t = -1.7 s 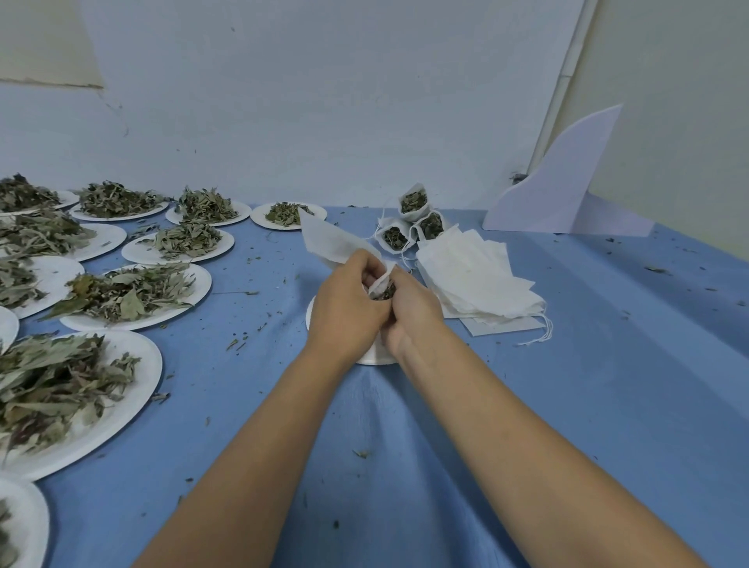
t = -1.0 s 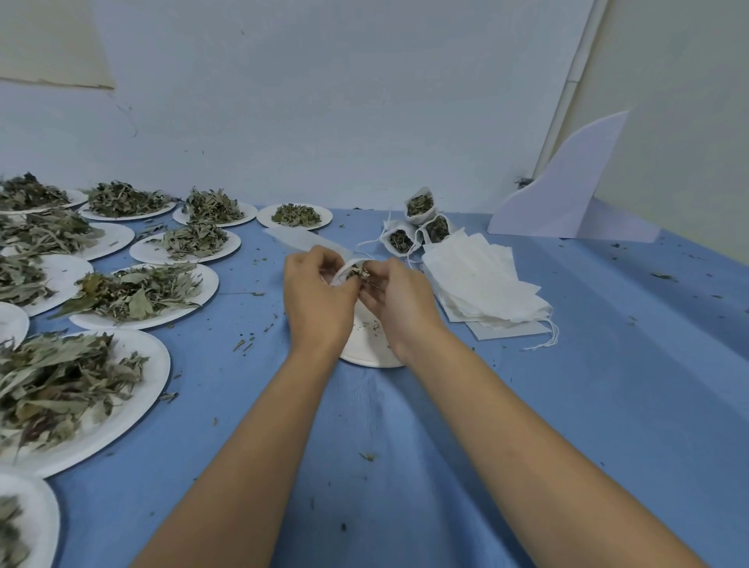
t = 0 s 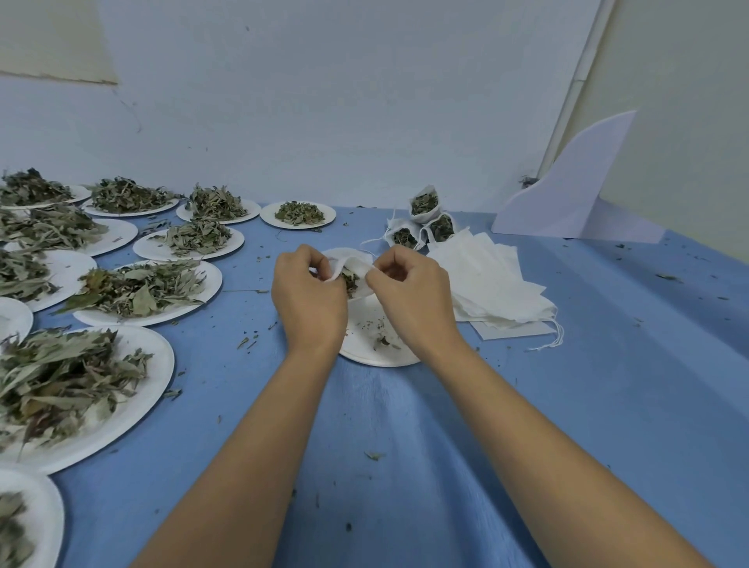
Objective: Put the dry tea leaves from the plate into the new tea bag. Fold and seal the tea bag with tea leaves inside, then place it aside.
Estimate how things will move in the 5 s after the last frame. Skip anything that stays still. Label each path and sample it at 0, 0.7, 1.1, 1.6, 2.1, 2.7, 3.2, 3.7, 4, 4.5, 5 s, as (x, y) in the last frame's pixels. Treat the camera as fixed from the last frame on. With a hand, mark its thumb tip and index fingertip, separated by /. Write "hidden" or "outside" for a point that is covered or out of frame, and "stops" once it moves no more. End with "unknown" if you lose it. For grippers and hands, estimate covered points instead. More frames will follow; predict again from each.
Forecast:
white drawstring tea bag: (349, 267) (345, 273) (330, 275) (338, 265) (373, 264) (369, 257) (373, 251) (374, 246) (378, 205) (395, 204) (424, 194)
left hand: (329, 276)/(328, 273) (330, 266)/(323, 261) (311, 252)/(300, 255) (316, 256)/(315, 251) (375, 268)/(377, 262) (353, 250)/(353, 249) (356, 247)/(357, 245) (350, 246)/(349, 244) (348, 214)/(351, 207) (374, 223)/(374, 222) (406, 231)/(416, 224)
right hand: (371, 274)/(371, 277) (384, 338)/(382, 337) (345, 315)/(330, 314) (356, 320)/(338, 322) (383, 262)/(381, 243) (400, 259)/(374, 254) (382, 280)/(355, 267) (387, 253)/(375, 235) (399, 215)/(375, 209) (408, 219)/(402, 225) (430, 220)/(425, 233)

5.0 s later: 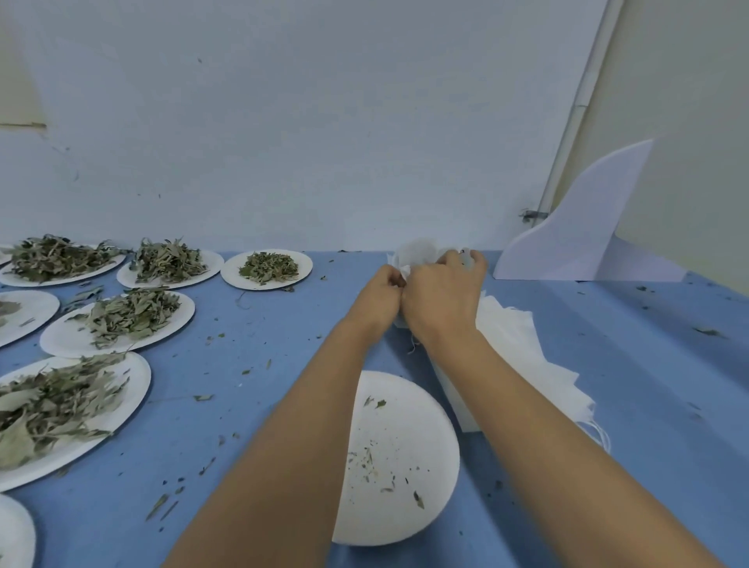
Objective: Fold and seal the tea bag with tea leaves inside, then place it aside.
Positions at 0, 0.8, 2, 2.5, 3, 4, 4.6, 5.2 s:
white drawstring tea bag: (414, 256) (414, 273) stops
white drawstring tea bag: hidden (500, 337) (298, 331) (335, 333) (277, 339) (360, 343) (337, 344) (248, 305)
left hand: (394, 295)/(406, 289) (362, 324)/(388, 300) (344, 348)/(340, 338) (309, 353)/(326, 341) (358, 336)/(350, 299) (337, 329)/(352, 324) (358, 342)/(350, 304) (193, 253)/(210, 256)
right hand: (423, 283)/(417, 299) (443, 343)/(466, 369) (346, 348)/(328, 330) (388, 349)/(353, 349) (381, 345)/(352, 327) (367, 340)/(365, 312) (328, 367)/(347, 329) (305, 285)/(295, 281)

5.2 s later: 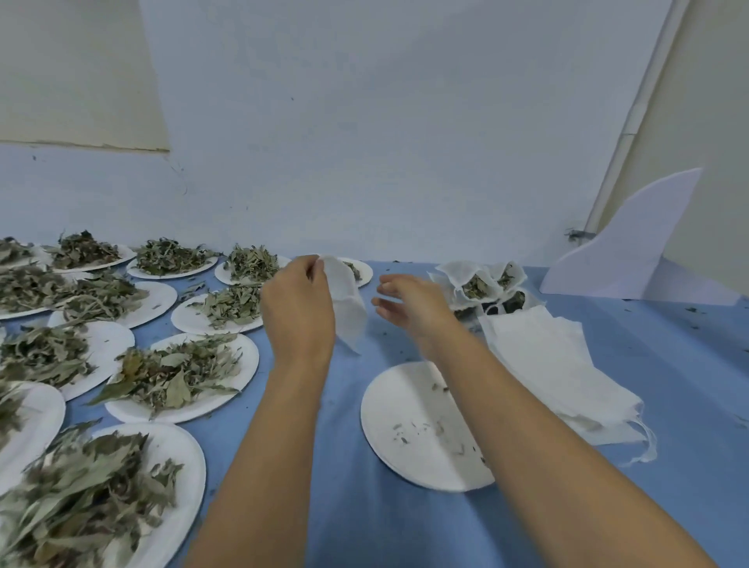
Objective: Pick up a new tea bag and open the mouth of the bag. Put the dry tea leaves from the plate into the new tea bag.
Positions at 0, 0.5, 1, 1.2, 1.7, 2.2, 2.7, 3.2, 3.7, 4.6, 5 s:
white drawstring tea bag: (344, 300) (309, 273) (305, 279) (307, 282) (307, 279) (349, 336) (343, 360) (366, 367) (375, 382) (376, 377) (362, 377)
white paper plate: (356, 272) (330, 268) (326, 265) (330, 271) (360, 281) (431, 371) (437, 414) (433, 408) (437, 418) stops
clump of dry tea leaves: (352, 271) (352, 271) (326, 261) (329, 268) (358, 277) (434, 370) (445, 419) (443, 415) (441, 473) stops
left hand: (309, 257)/(317, 260) (270, 232)/(275, 234) (263, 243)/(266, 245) (263, 247)/(264, 247) (260, 236)/(267, 238) (308, 277)/(313, 280) (306, 311)/(307, 311) (342, 311)/(338, 315) (362, 325)/(363, 334) (369, 337)/(378, 350) (355, 337)/(363, 348)
right hand: (385, 287)/(376, 283) (343, 274)/(344, 278) (335, 275)/(339, 270) (345, 281)/(352, 277) (388, 299)/(394, 297) (489, 373)/(488, 358) (496, 391)/(496, 385) (495, 387)/(501, 374) (380, 354)/(369, 349) (399, 362)/(402, 342) (407, 416)/(403, 365)

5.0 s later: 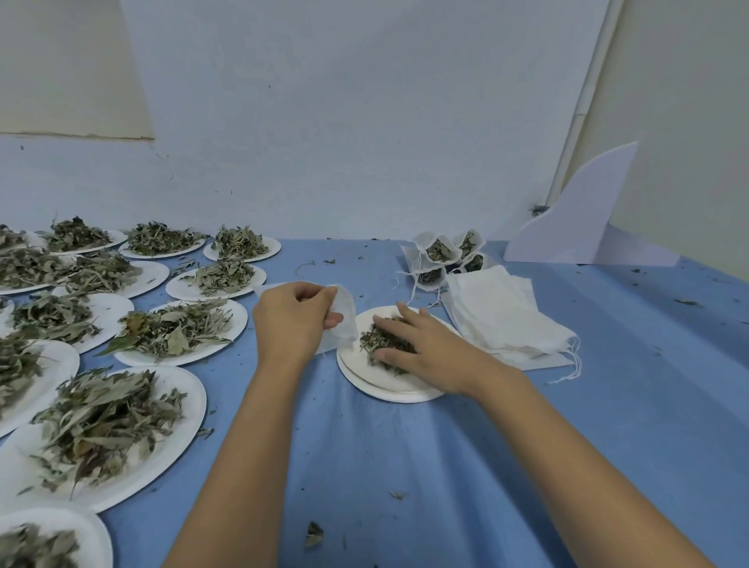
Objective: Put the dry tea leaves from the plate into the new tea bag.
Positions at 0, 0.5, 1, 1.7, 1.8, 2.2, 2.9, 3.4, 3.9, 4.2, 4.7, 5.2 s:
white drawstring tea bag: (335, 317) (331, 317) (335, 310) (316, 297) (314, 295) (326, 297) (324, 299) (343, 274) (344, 274) (349, 271) (360, 273) (364, 271)
clump of dry tea leaves: (385, 345) (380, 346) (406, 314) (389, 305) (386, 312) (399, 335) (409, 314) (410, 317) (399, 323) (396, 320) (405, 333) (405, 328)
left hand: (327, 285)/(334, 292) (324, 287)/(330, 294) (333, 286)/(338, 294) (345, 282)/(347, 285) (350, 282)/(350, 285) (384, 297)/(385, 303) (409, 327)/(391, 304) (390, 316)/(389, 295) (387, 314)/(379, 301) (388, 305)/(377, 294) (386, 310)/(384, 300) (394, 317)/(381, 300)
right hand: (374, 350)/(372, 313) (397, 338)/(378, 330) (406, 308)/(409, 298) (387, 304)/(387, 301) (384, 310)/(382, 305) (394, 319)/(389, 312) (393, 316)/(379, 314) (394, 311)/(391, 300) (402, 314)/(395, 282) (397, 308)/(385, 297) (400, 311)/(377, 298) (398, 312)/(371, 304)

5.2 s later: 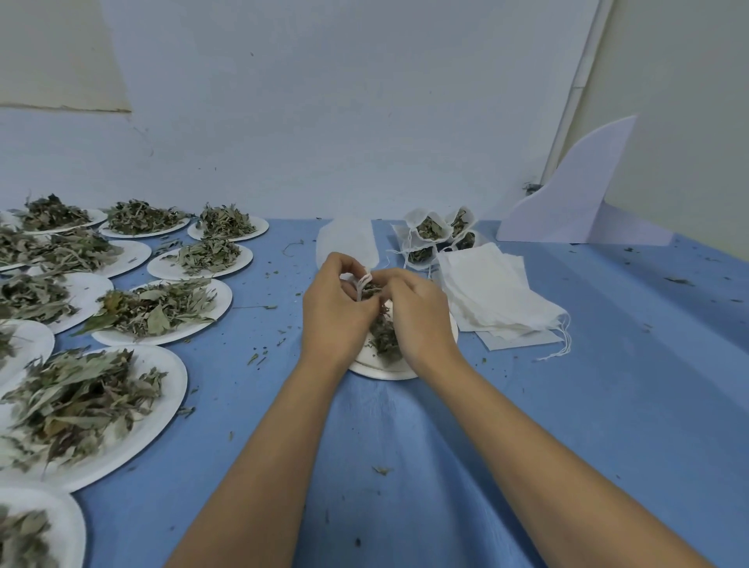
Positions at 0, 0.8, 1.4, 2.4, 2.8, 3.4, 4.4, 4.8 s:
white drawstring tea bag: (349, 246) (382, 246) (364, 247) (386, 255) (379, 262) (342, 274) (339, 264) (328, 264)
white paper plate: (391, 330) (391, 330) (391, 330) (391, 330) (391, 330) (391, 330) (391, 330) (401, 318)
clump of dry tea leaves: (380, 296) (381, 288) (367, 304) (381, 269) (378, 271) hidden (337, 272) (329, 272)
left hand: (382, 294)/(368, 276) (382, 291)/(368, 269) (348, 290)/(343, 272) (388, 293)/(372, 248) (380, 274)/(369, 262) (326, 283)/(322, 293) (320, 252)/(314, 258) (309, 260)/(303, 266)
right hand: (385, 288)/(356, 280) (395, 270)/(380, 261) (375, 286)/(368, 287) (400, 267)/(401, 265) (397, 276)/(396, 273) (361, 300)/(359, 298) (360, 330)/(361, 283) (381, 310)/(366, 297)

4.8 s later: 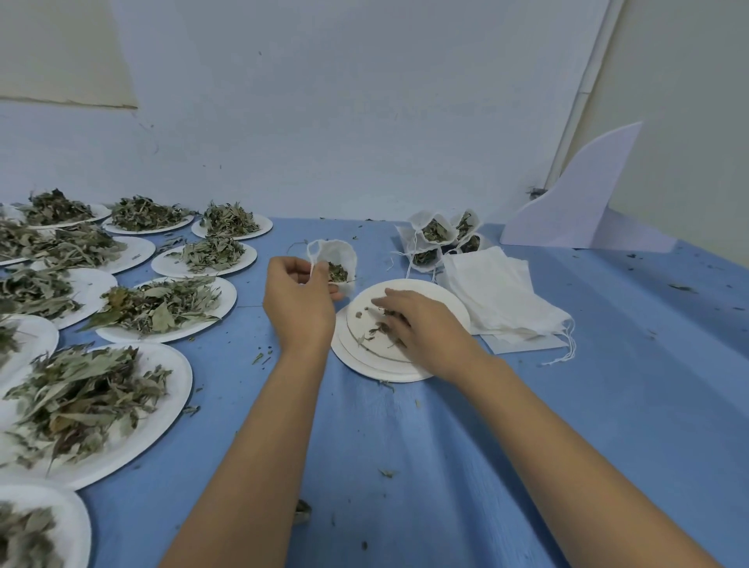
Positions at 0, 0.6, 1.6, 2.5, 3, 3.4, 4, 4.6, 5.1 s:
white drawstring tea bag: (335, 265) (339, 281) (320, 280) (330, 287) (332, 285) (334, 285) (343, 286) (351, 286) (353, 285)
white paper plate: (407, 320) (414, 317) (387, 323) (398, 323) stops
clump of dry tea leaves: (336, 273) (338, 288) (324, 283) (335, 288) (336, 287) (340, 287) (347, 287) (357, 289) (357, 286)
left hand: (316, 260)/(310, 266) (319, 275)/(317, 275) (295, 273)/(302, 292) (311, 284)/(317, 300) (313, 283)/(322, 300) (316, 284)/(324, 300) (323, 283)/(330, 299) (341, 284)/(347, 300) (343, 279)/(342, 300)
right hand: (386, 312)/(371, 298) (356, 322)/(353, 324) (414, 287)/(409, 280) (372, 317)/(357, 303) (389, 342)/(381, 297) (374, 329)/(368, 292) (397, 335)/(387, 300) (377, 321)/(366, 314) (384, 318)/(371, 322)

